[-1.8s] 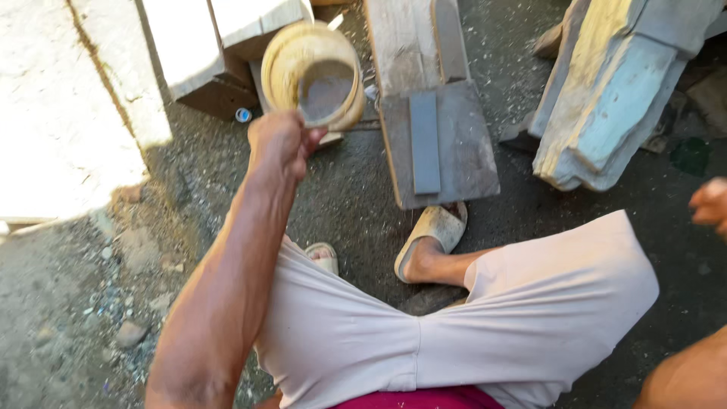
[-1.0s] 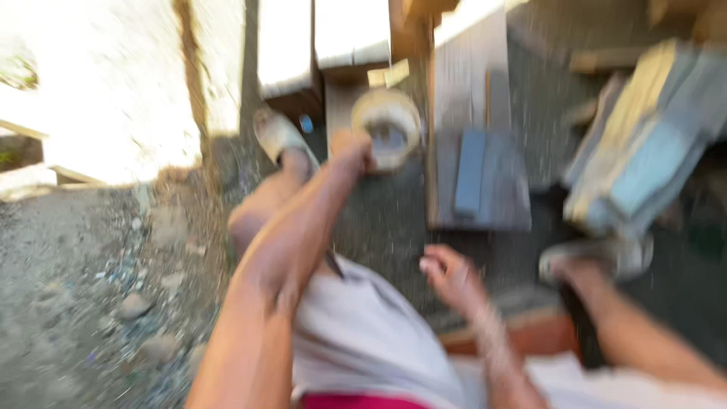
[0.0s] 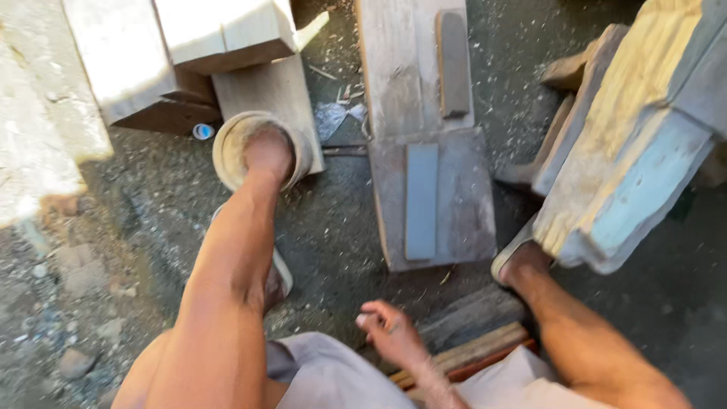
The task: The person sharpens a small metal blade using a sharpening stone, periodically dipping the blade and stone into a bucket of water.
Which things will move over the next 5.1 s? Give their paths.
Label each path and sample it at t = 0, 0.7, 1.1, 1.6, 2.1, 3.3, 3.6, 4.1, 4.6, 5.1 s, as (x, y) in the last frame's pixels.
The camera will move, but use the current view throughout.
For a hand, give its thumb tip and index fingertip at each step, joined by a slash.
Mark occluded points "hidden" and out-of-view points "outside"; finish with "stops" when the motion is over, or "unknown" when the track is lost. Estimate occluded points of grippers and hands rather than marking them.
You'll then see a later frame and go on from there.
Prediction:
small slotted metal blade: hidden hidden hidden (475, 241) (467, 208) (335, 237) (359, 227) (327, 222) (423, 203) (417, 216)
left hand: (283, 148)/(281, 146) (275, 125)/(272, 120) (289, 177)/(295, 165) (460, 231)/(440, 212) (317, 142)/(318, 137) (403, 281)/(404, 265) (275, 156)/(271, 161) (296, 168)/(297, 167) (393, 192)/(399, 164) (413, 222)/(418, 213)
right hand: (361, 323)/(362, 316) (393, 319)/(398, 302) (417, 325)/(414, 310) (502, 222)/(474, 212) (470, 220)/(468, 209) (348, 224)/(344, 225) (361, 228)/(357, 224) (328, 223)/(326, 211) (428, 204)/(421, 186) (440, 228)/(441, 215)

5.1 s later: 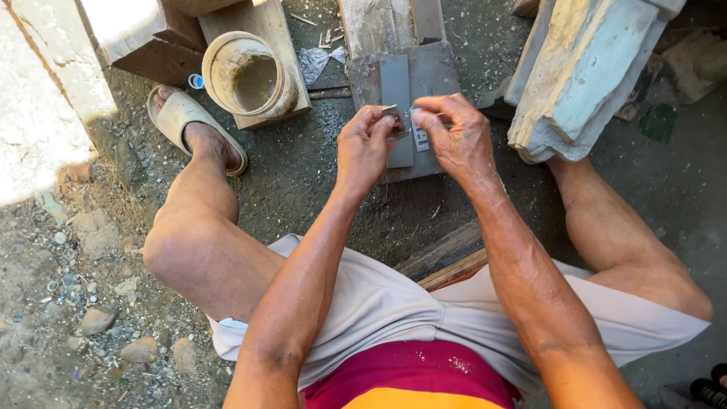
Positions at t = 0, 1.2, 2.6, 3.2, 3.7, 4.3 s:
small slotted metal blade: (398, 110) (396, 126) (401, 150) (398, 128) (402, 145) (405, 129)
left hand: (394, 119)/(398, 111) (373, 136)/(372, 122) (379, 147)/(387, 158) (380, 103)/(384, 126) (380, 115)/(386, 136) (385, 120)/(388, 134)
right hand: (417, 114)/(417, 106) (413, 140)/(413, 134) (418, 159)/(417, 150) (414, 124)/(412, 129) (418, 127)/(414, 127) (420, 121)/(417, 120)

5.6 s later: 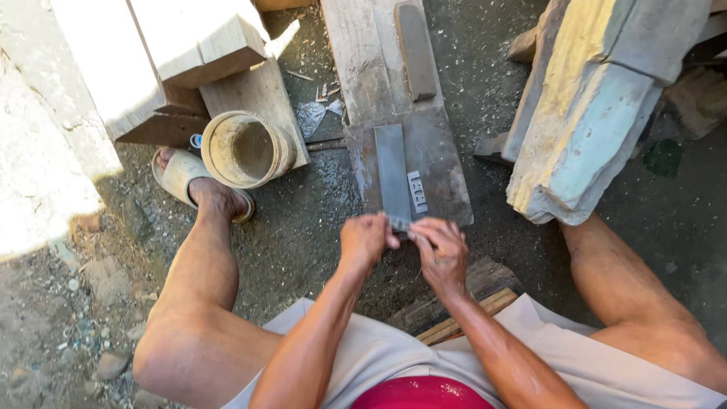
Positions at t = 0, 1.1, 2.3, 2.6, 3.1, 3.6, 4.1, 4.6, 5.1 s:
small slotted metal blade: (399, 224) (394, 155) (408, 225) (401, 216) (392, 225) (406, 226) (404, 234) (414, 216) (417, 336)
left hand: (380, 200)/(387, 214) (381, 160)/(384, 177) (390, 186)/(391, 203) (382, 187)/(389, 206) (371, 204)/(378, 216) (390, 196)/(389, 209) (386, 200)/(390, 216) (389, 230)/(402, 236) (383, 329)/(391, 328)
right hand: (413, 215)/(411, 213) (411, 188)/(412, 184) (419, 214)/(416, 212) (417, 210)/(412, 210) (407, 210)/(403, 209) (418, 216)/(415, 214) (415, 221)/(411, 218) (434, 240)/(456, 197) (442, 351)/(448, 347)

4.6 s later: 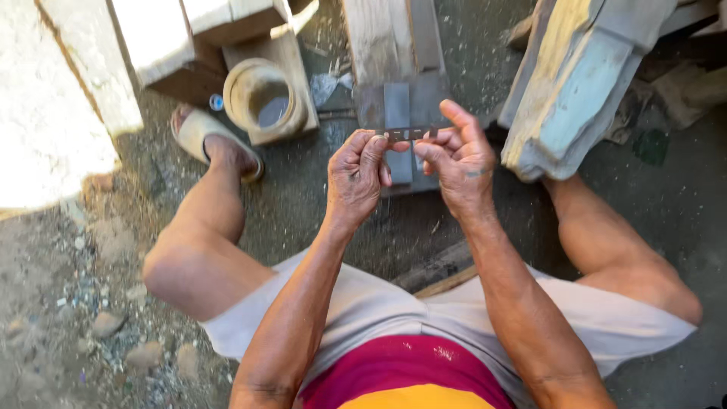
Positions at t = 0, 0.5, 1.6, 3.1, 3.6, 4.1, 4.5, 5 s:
small slotted metal blade: (407, 134) (408, 227) (397, 157) (403, 175) (395, 136) (386, 107) (405, 125) (391, 118)
left hand: (384, 146)/(395, 155) (378, 227)/(385, 219) (382, 163)/(352, 144) (390, 139)/(338, 124) (385, 131)/(331, 114) (376, 118)/(326, 106) (394, 129)/(340, 113) (382, 119)/(326, 108)
right hand: (424, 155)/(442, 118) (429, 240)/(434, 231) (412, 162)/(420, 158) (412, 157)/(420, 154) (410, 146)/(419, 141) (402, 132)/(418, 124) (420, 143)/(423, 145) (402, 139)/(418, 129)

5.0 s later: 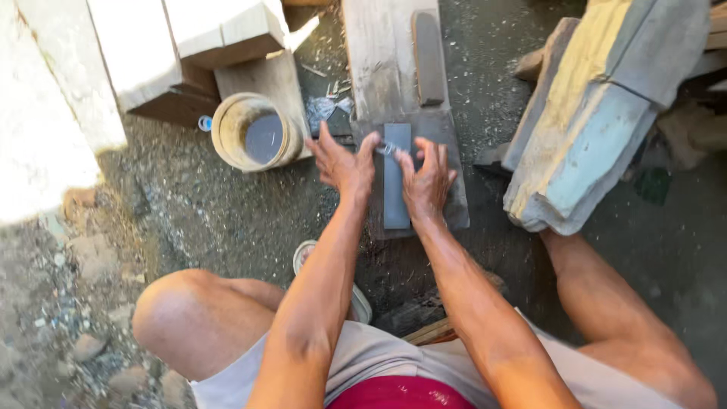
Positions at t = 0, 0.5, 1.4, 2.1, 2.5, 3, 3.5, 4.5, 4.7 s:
small slotted metal blade: (389, 149) (397, 162) (410, 250) (395, 209) (394, 138) (386, 146) (400, 182) (441, 129) (436, 181)
left hand: (378, 150)/(317, 137) (387, 155)/(332, 140) (393, 259)/(395, 239) (378, 207)/(385, 220) (386, 150)/(380, 159) (371, 146)/(378, 166) (382, 166)/(384, 181) (388, 142)/(373, 143) (386, 202)/(364, 187)
right hand: (400, 173)/(417, 162) (412, 173)/(415, 169) (434, 251)/(424, 253) (413, 233)/(416, 227) (410, 159)/(411, 156) (402, 165)/(402, 164) (415, 179)/(413, 179) (452, 139)/(454, 139) (437, 199)/(443, 198)

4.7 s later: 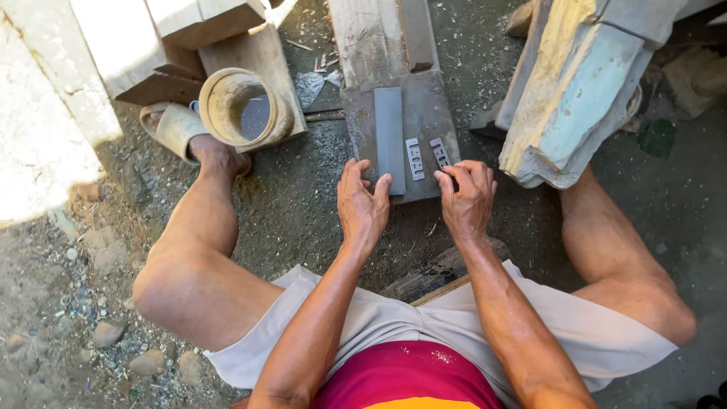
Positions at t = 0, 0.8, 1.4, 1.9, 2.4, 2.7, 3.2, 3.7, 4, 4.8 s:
small slotted metal blade: (415, 159) (401, 171) (401, 171) (400, 174) (404, 178) (401, 143) (403, 177) (402, 173) (402, 154) (402, 122)
left hand: (387, 178)/(365, 163) (382, 170)/(389, 149) (385, 165)/(385, 154) (393, 134)/(388, 138) (380, 135)/(380, 135) (382, 118)/(380, 122) (382, 135)/(380, 139) (381, 141)/(384, 136) (379, 135)/(380, 131) (380, 110)/(376, 106)
right hand: (441, 174)/(447, 172) (415, 185)/(422, 183) (417, 173)/(424, 176) (411, 165)/(419, 171) (413, 158)/(419, 162) (417, 148)/(423, 151) (413, 162)/(417, 169) (414, 167)/(421, 170) (415, 154)/(422, 159) (417, 139)/(422, 143)

